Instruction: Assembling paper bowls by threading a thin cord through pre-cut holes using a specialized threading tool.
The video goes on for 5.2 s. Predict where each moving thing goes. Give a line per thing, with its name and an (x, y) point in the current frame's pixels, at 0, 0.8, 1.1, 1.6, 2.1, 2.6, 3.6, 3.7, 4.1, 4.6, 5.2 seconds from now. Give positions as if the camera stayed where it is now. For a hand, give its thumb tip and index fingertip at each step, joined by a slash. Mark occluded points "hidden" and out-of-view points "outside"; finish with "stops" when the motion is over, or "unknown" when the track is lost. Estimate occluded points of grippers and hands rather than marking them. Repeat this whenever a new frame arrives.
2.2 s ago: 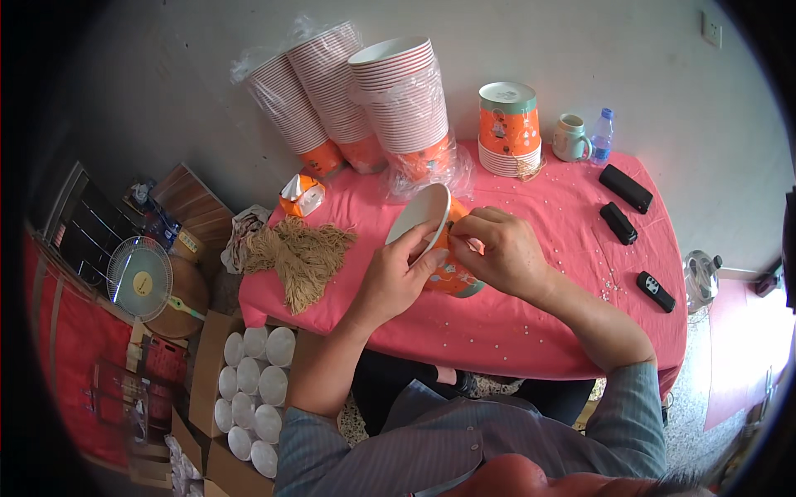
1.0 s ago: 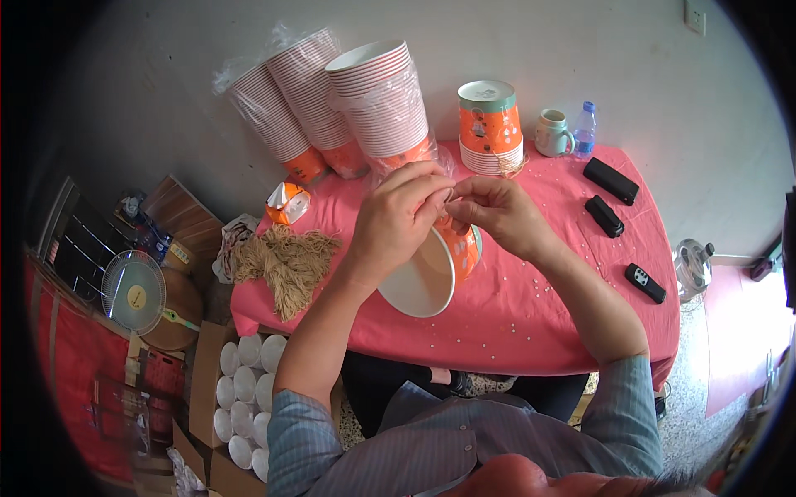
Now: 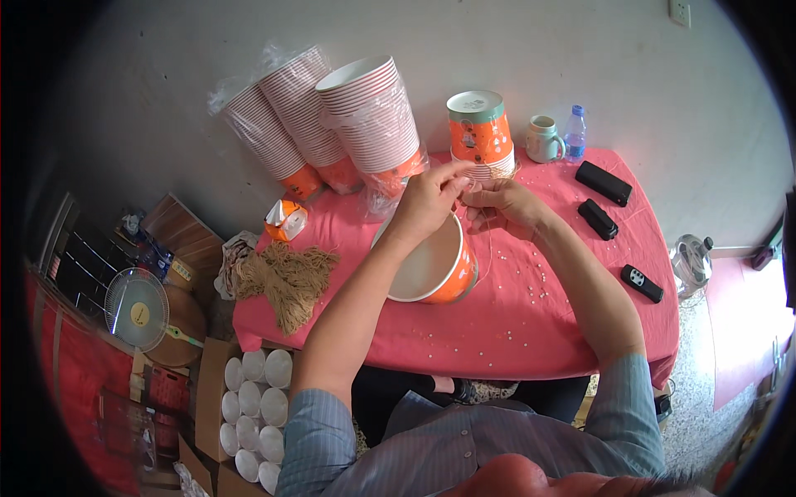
orange paper bowl: (430, 258) (431, 265) (437, 279) (436, 279) (431, 277) (449, 272) (452, 277) stops
thin tan cord: (478, 217) (461, 202) (477, 197) (471, 221) (453, 208) (458, 212) (444, 219) (446, 219) (458, 222) stops
left hand: (464, 182)/(469, 174) (441, 182)/(446, 188) (471, 209)/(473, 213) (452, 210)/(456, 218) (445, 212)/(450, 221) (446, 221)/(446, 224) (449, 223)/(455, 222) (449, 222)/(455, 221) (454, 222)/(460, 224) (452, 224)/(455, 234) (444, 205)/(455, 213)
right hand: (467, 194)/(466, 203) (477, 197)/(473, 194) (485, 177)/(480, 178) (484, 193)/(484, 190) (466, 206)/(465, 208) (483, 198)/(486, 196) (451, 212)/(448, 220) (453, 211)/(447, 216) (466, 227)/(462, 220) (473, 222)/(469, 219) (473, 220)/(470, 220)

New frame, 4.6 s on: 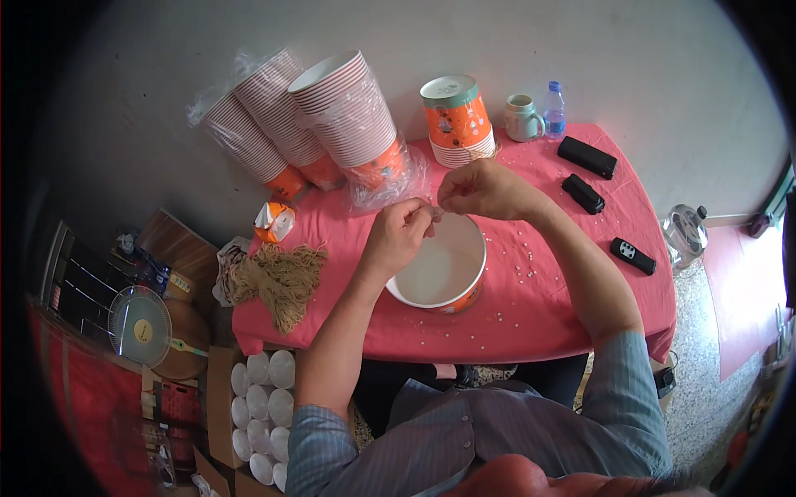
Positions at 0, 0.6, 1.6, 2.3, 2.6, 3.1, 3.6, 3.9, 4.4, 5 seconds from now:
left hand: (431, 210)/(435, 221) (421, 192)/(433, 199) (435, 214)/(440, 219) (436, 214)/(443, 220) (437, 217)/(445, 223) (434, 218)/(442, 220) (430, 215)/(440, 221) (432, 217)/(440, 226) (429, 211)/(439, 221) (426, 211)/(437, 214)

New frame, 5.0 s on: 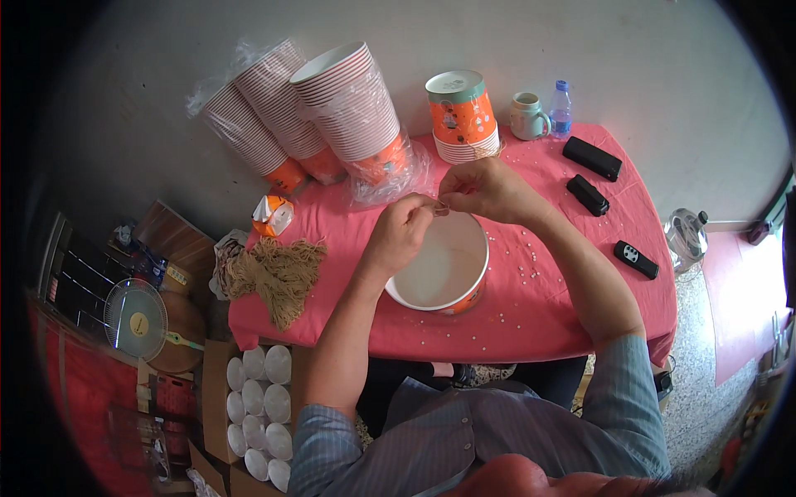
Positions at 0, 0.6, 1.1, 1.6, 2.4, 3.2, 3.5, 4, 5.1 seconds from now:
orange paper bowl: (438, 262) (435, 262) (435, 262) (435, 263) (434, 259) (437, 259) (436, 259) (438, 260) (439, 232)
thin tan cord: (442, 206) (442, 204) (441, 204) (441, 205) (437, 202) (452, 190) (447, 172) (465, 161) (453, 164)
left hand: (430, 208)/(441, 211) (434, 204)/(439, 210) (436, 203)/(437, 209) (434, 199)/(438, 205) (428, 196)/(433, 201) (442, 192)/(442, 186) (455, 181)/(455, 177) (456, 200)/(450, 196) (399, 200)/(393, 201)
right hand: (453, 203)/(448, 198) (455, 204)/(453, 201) (454, 205)/(452, 202) (455, 206)/(455, 201) (454, 202)/(438, 193) (458, 171)/(460, 180) (454, 168)/(460, 176) (491, 121)/(485, 140) (524, 119)/(499, 117)

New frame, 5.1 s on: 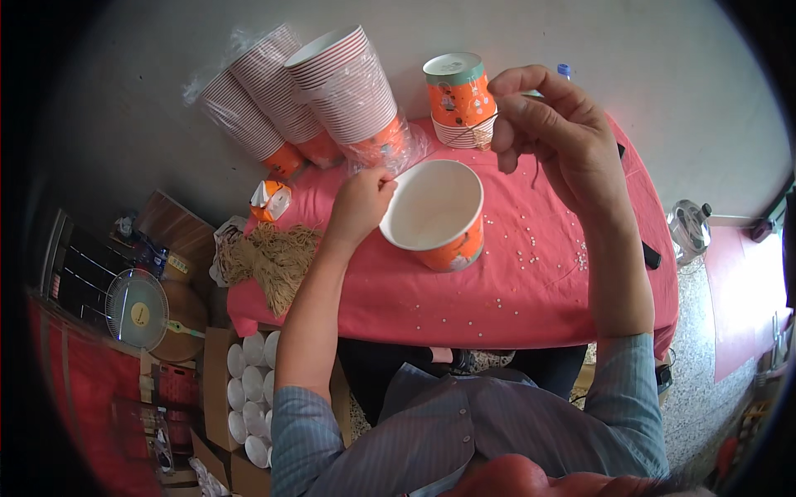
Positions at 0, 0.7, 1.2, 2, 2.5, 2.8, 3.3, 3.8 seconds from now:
orange paper bowl: (434, 215) (410, 228) (413, 229) (407, 232) (408, 214) stops
thin tan cord: (448, 144) (460, 137) (425, 217) (409, 223) (419, 185) stops
left hand: (395, 183)/(389, 183) (397, 178)/(393, 174) (394, 215)/(391, 205) (411, 277)/(411, 269) (383, 251)/(378, 245) (390, 242)/(399, 248) (398, 244)/(403, 246) (398, 242)/(405, 245)
right hand: (517, 94)/(491, 93) (538, 104)/(524, 101) (441, 194)/(440, 192) (417, 231)/(413, 228) (407, 229)/(408, 224) (402, 244)/(403, 236) (406, 239)/(406, 234) (409, 237)/(407, 231)

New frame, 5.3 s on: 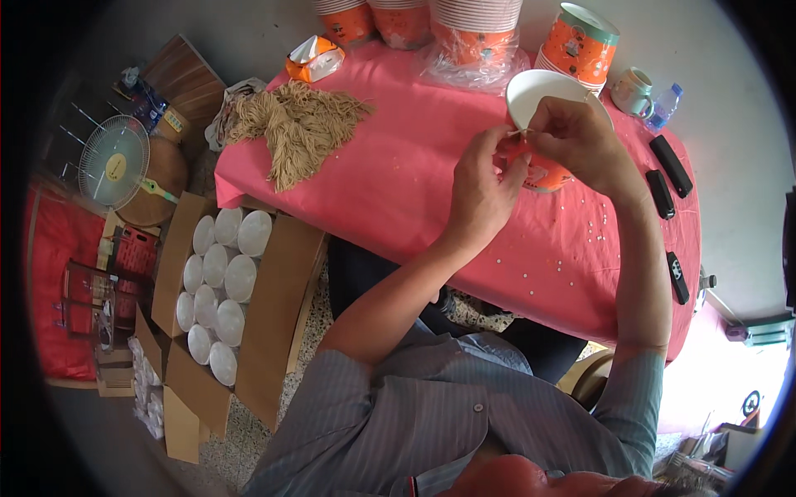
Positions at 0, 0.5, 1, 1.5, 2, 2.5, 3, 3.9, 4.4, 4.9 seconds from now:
orange paper bowl: (551, 129) (548, 130) (559, 129) (565, 149) (573, 157) (573, 157) (573, 157) (555, 149) (543, 155) (542, 154)
thin tan cord: (521, 132) (521, 130) (527, 124) (527, 111) (540, 112) (530, 107) (531, 117) (523, 148) (501, 172) (498, 171)
left hand: (525, 154)/(518, 131) (512, 139)/(511, 131) (515, 142)/(518, 124) (492, 110)/(496, 96) (534, 114)/(526, 108) (527, 99)/(518, 114) (530, 120)/(521, 128) (492, 193)/(503, 174) (488, 210)/(493, 193) (488, 211)/(492, 193)
right hand: (535, 138)/(535, 137) (535, 134)/(539, 136) (540, 127)/(538, 130) (541, 119)/(542, 122) (554, 120)/(548, 105) (548, 118)/(542, 107) (549, 122)/(543, 114) (544, 151)/(541, 147) (522, 173)/(519, 178) (518, 173)/(516, 173)

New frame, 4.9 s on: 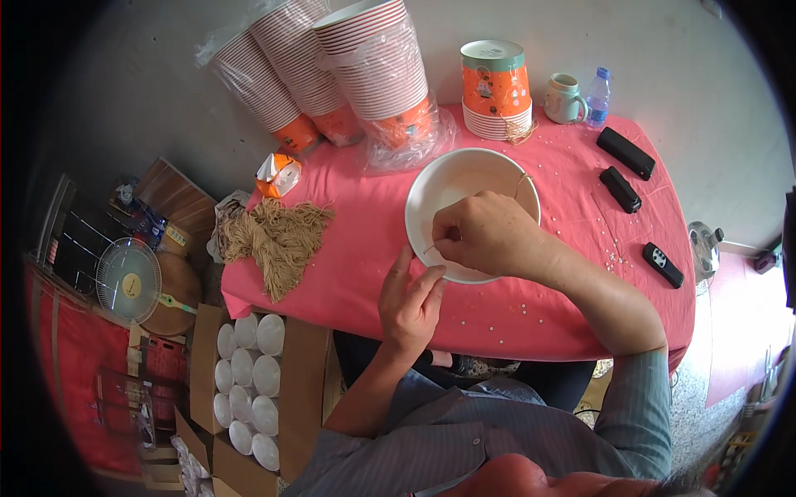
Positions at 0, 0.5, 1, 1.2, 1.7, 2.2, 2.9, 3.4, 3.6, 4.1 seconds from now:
orange paper bowl: (473, 215) (479, 212) (486, 199) (486, 197) (489, 194) (491, 205) stops
thin tan cord: (432, 248) (523, 195) (526, 182) (526, 182) (420, 202) (459, 175) (468, 176) (469, 184) (471, 187) (487, 189)
left hand: (443, 281)/(438, 267) (444, 274)/(439, 256) (436, 247)/(423, 224) (435, 244)/(427, 227) (366, 212)/(368, 209) (456, 153)/(450, 149) (466, 188)/(472, 180) (458, 190)/(457, 194) (459, 195)/(455, 200) (476, 197)/(472, 207)
right hand: (449, 245)/(450, 244) (444, 247)/(443, 246) (450, 231)/(448, 227) (451, 228)/(448, 225) (480, 192)/(475, 189) (452, 185)/(449, 180) (465, 153)/(461, 165) (471, 166)/(458, 153) (474, 156)/(463, 150) (483, 130)/(462, 126)

